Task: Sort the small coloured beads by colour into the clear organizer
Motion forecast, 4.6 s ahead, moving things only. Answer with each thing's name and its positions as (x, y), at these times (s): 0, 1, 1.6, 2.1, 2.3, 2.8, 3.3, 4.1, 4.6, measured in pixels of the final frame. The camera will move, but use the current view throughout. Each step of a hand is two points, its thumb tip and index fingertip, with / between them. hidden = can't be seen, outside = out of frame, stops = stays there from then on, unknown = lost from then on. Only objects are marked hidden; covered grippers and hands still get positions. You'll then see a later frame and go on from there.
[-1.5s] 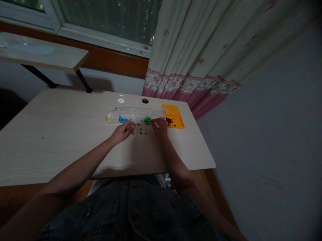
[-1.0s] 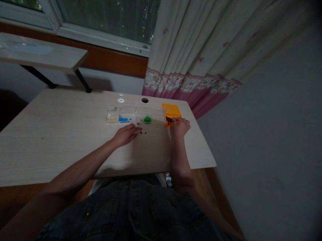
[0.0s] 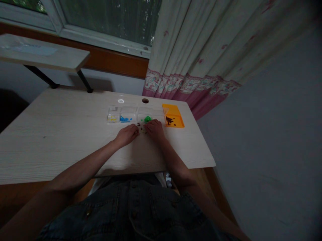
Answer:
right hand: (145, 127)/(144, 127) (145, 127)/(144, 126) (145, 127)/(144, 127) (144, 128)/(143, 127) (142, 131)/(141, 129) (140, 131)/(139, 130) (174, 117)/(172, 117) (160, 119)/(158, 118) (143, 128)/(141, 127)

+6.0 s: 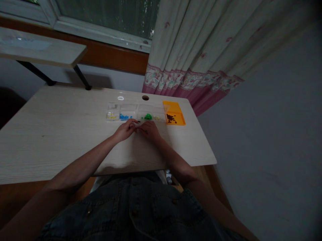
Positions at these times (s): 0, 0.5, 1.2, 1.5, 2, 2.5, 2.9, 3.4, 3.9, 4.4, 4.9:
left hand: (136, 127)/(138, 123) (137, 128)/(139, 120) (138, 128)/(139, 123) (137, 128)/(136, 126) (137, 127)/(135, 128) (136, 126)/(136, 128) (137, 126)/(136, 129) (126, 121)/(126, 114) stops
right hand: (138, 130)/(137, 129) (165, 115)/(163, 115) (175, 118)/(174, 115) (160, 118)/(158, 117) (147, 123)/(145, 122) (139, 130)/(137, 128) (139, 130)/(137, 129) (159, 117)/(158, 117) (161, 116)/(159, 117) (167, 114)/(166, 115) (181, 114)/(178, 114)

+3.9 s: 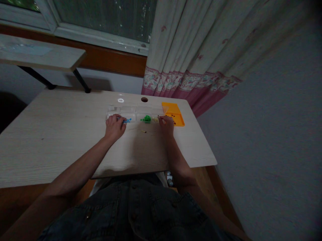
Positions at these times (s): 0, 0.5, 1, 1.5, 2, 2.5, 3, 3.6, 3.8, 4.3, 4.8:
left hand: (125, 124)/(125, 120) (126, 124)/(126, 120) (126, 124)/(126, 118) (126, 125)/(125, 117) (126, 125)/(125, 117) (135, 132)/(140, 128) (140, 136)/(144, 131) (142, 136)/(143, 133) (142, 135)/(141, 136) (142, 136)/(141, 131) (142, 134)/(141, 133)
right hand: (159, 117)/(158, 118) (166, 116)/(165, 117) (180, 115)/(177, 116) (177, 118)/(176, 118) (148, 132)/(146, 129) (146, 132)/(145, 133) (149, 131)/(147, 130) (148, 131)/(147, 131) (147, 130)/(146, 130) (146, 130)/(146, 131) (148, 127)/(148, 129)

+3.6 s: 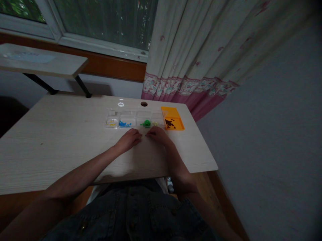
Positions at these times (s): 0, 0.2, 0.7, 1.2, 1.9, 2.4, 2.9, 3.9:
left hand: (141, 140)/(142, 137) (141, 140)/(141, 140) (141, 140)/(141, 135) (141, 138)/(140, 137) (142, 137)/(140, 136) (132, 134)/(132, 136) (134, 135)/(133, 138) (136, 133)/(136, 134)

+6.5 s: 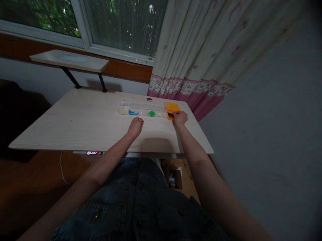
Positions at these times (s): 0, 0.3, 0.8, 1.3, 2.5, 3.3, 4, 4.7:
left hand: (142, 123)/(144, 123) (143, 123)/(144, 124) (142, 120)/(144, 118) (141, 118)/(142, 116) (138, 120)/(138, 118) (138, 121)/(138, 122) (135, 116)/(136, 114) (134, 116)/(135, 113)

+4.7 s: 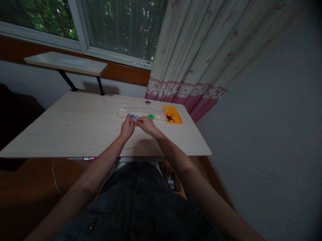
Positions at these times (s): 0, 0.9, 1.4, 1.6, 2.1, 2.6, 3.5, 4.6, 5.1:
left hand: (133, 119)/(134, 116) (134, 121)/(136, 118) (135, 121)/(136, 119) (130, 116)/(131, 111) (118, 110)/(122, 103) (119, 113)/(122, 109) (120, 116)/(119, 112) (135, 123)/(136, 115) (135, 125)/(136, 117)
right hand: (136, 122)/(134, 123) (163, 115)/(163, 116) (164, 111)/(164, 111) (161, 109)/(160, 109) (141, 106)/(139, 101) (139, 110)/(137, 105) (140, 121)/(135, 117) (152, 109)/(149, 103) (152, 123)/(149, 117)

